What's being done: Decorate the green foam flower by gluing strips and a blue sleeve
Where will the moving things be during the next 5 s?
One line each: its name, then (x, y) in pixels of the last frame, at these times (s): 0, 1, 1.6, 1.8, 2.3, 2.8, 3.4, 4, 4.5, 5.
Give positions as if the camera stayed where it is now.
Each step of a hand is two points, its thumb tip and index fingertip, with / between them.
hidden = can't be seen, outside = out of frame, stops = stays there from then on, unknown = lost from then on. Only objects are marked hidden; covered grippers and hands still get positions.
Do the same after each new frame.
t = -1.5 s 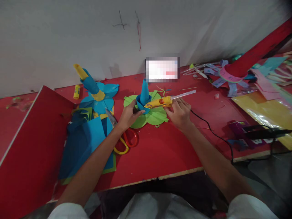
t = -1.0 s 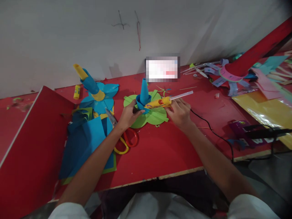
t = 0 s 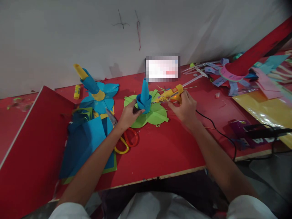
yellow hot glue gun: (174, 93) (181, 101) (186, 101) stops
left hand: (145, 110)/(141, 102) (146, 107)/(141, 99) (146, 107)/(141, 102) (146, 107)/(141, 102) (144, 106)/(141, 103) (130, 99)/(129, 97) (130, 98)/(131, 104) (130, 98)/(131, 103) (132, 99)/(134, 103) (143, 105)/(142, 103)
right hand: (166, 101)/(174, 96) (184, 92)/(182, 95) (152, 115)/(149, 98) (151, 115)/(149, 99) (151, 115)/(148, 100) (157, 109)/(152, 98) (152, 110)/(151, 109) (157, 111)/(159, 115) (157, 105)/(156, 107) (151, 111)/(150, 100)

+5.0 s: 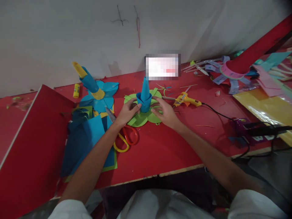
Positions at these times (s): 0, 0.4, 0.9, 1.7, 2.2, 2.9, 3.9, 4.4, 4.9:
left hand: (143, 103)/(141, 102) (145, 109)/(140, 108) (144, 108)/(141, 106) (146, 107)/(141, 106) (147, 109)/(142, 103) (148, 109)/(143, 104) (148, 109)/(142, 108) stops
right hand: (151, 109)/(150, 98) (151, 109)/(148, 99) (150, 110)/(148, 100) (150, 109)/(148, 109) (150, 108)/(151, 110) stops

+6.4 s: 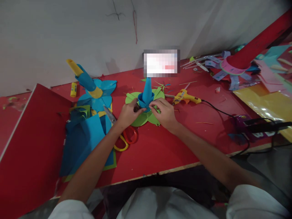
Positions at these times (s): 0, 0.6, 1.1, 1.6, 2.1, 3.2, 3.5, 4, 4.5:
right hand: (151, 106)/(150, 108) (153, 106)/(150, 108) (154, 107)/(151, 108) (154, 107)/(152, 107) (150, 106)/(149, 108) (152, 109)/(149, 109) (152, 107)/(151, 109) (146, 107)/(149, 96) (147, 107)/(148, 99)

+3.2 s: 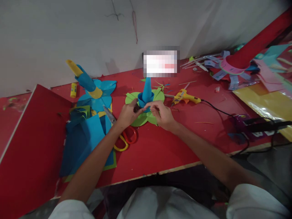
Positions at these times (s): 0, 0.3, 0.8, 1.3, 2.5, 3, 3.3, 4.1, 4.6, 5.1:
left hand: (144, 108)/(140, 105) (145, 108)/(141, 104) (145, 107)/(141, 105) (144, 107)/(139, 104) (143, 107)/(139, 106) (145, 108)/(140, 93) (145, 109)/(142, 98) (146, 109)/(141, 103) stops
right hand: (152, 109)/(149, 109) (152, 107)/(150, 109) (146, 107)/(149, 96) (146, 107)/(148, 99) stops

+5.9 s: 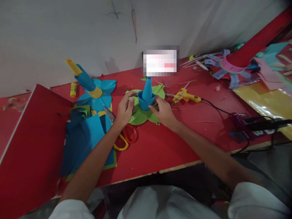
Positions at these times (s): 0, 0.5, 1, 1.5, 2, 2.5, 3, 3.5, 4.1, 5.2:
yellow hot glue gun: (185, 95) (185, 95) (185, 95) (185, 95) (185, 95) (184, 95) (199, 86) (208, 98) (200, 90) (200, 90)
left hand: (134, 98)/(137, 94) (131, 99)/(131, 100) (130, 100)/(130, 99) (129, 97)/(132, 99) (131, 100)/(130, 101) (129, 95)/(129, 101) (129, 95)/(129, 100) (128, 98)/(128, 103) (132, 100)/(132, 94) (132, 98)/(130, 107)
right hand: (148, 105)/(149, 97) (146, 104)/(147, 96) (147, 102)/(146, 94) (149, 114)/(140, 116) (145, 119)/(139, 123) (180, 101)/(184, 87) (194, 90)/(203, 82) (178, 81)/(183, 93) (155, 100)/(150, 96) (154, 99)/(150, 100)

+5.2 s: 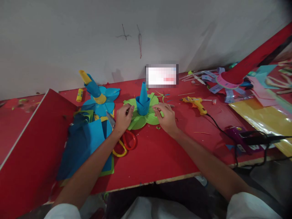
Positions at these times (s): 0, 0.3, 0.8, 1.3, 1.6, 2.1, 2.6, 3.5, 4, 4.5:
left hand: (134, 106)/(131, 114) (132, 106)/(133, 110) (137, 108)/(135, 99) (139, 109)/(133, 94) (140, 111)/(139, 104) (142, 113)/(139, 106) (143, 114)/(141, 107) (141, 117)/(146, 105) (140, 117)/(145, 106) (143, 115)/(143, 105)
right hand: (155, 108)/(151, 109) (156, 109)/(150, 108) (152, 112)/(149, 99) (149, 114)/(149, 97) (150, 113)/(149, 98) (149, 115)/(146, 102) (146, 116)/(146, 104) (149, 117)/(143, 105) (150, 117)/(145, 104) (147, 116)/(146, 103)

